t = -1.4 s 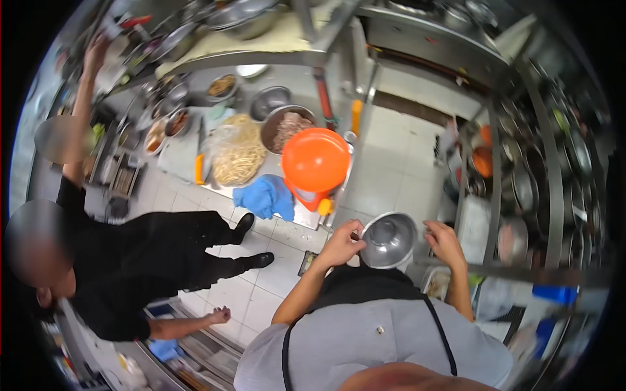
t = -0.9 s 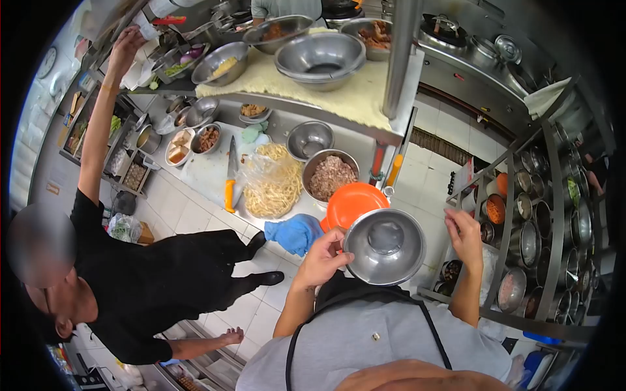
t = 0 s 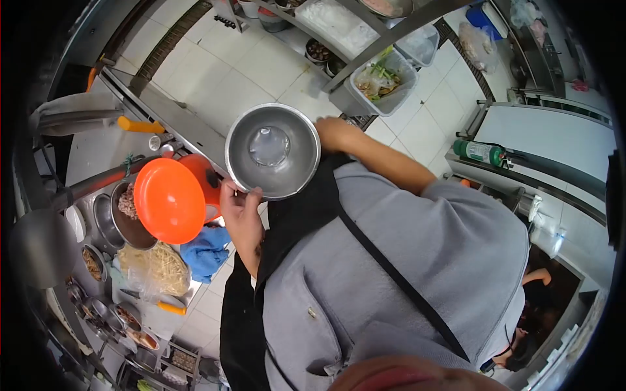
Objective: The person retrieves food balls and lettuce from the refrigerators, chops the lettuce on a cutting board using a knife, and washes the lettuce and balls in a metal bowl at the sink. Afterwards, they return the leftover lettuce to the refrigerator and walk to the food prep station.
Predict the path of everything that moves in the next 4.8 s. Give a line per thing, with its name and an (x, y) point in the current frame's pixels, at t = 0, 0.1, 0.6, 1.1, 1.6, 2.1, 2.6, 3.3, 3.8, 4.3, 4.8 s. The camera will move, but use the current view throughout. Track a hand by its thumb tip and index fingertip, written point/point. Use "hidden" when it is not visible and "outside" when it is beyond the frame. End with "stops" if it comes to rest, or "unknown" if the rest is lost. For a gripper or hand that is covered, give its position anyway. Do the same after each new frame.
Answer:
small steel bowl: (272, 151) (284, 149) (287, 90) (237, 17) outside outside outside outside (233, 3) (268, 76) (307, 179)
pale raw shrimp pieces: hidden hidden hidden hidden hidden hidden hidden hidden (231, 4) (268, 79) (304, 175)
left hand: (260, 186)/(247, 183) (267, 183)/(258, 180) (272, 117)/(263, 116) (228, 36)/(219, 36) outside outside outside outside outside (284, 64)/(289, 59) (324, 180)/(330, 182)
right hand: (315, 143)/(319, 141) (319, 150)/(323, 148) (346, 94)/(343, 86) (330, 14)/(326, 11) outside outside outside outside outside (269, 87)/(284, 90) (290, 158)/(291, 166)

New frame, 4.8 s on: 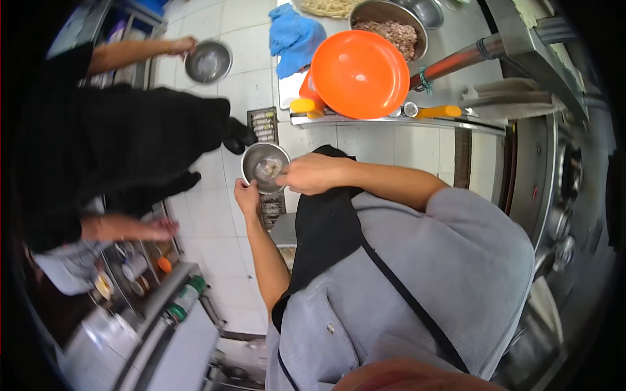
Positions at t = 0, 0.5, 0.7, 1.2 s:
small steel bowl: (266, 167) (251, 94) (233, 71) (230, 19)
pale raw shrimp pieces: (271, 168) (253, 96) (235, 73) (230, 22)
left hand: (254, 179)/(248, 183) (241, 100)/(237, 100) (227, 78)/(224, 79) (220, 23)/(219, 21)
right hand: (296, 186)/(290, 180) (253, 97)/(238, 75) (238, 59)/(237, 36) outside

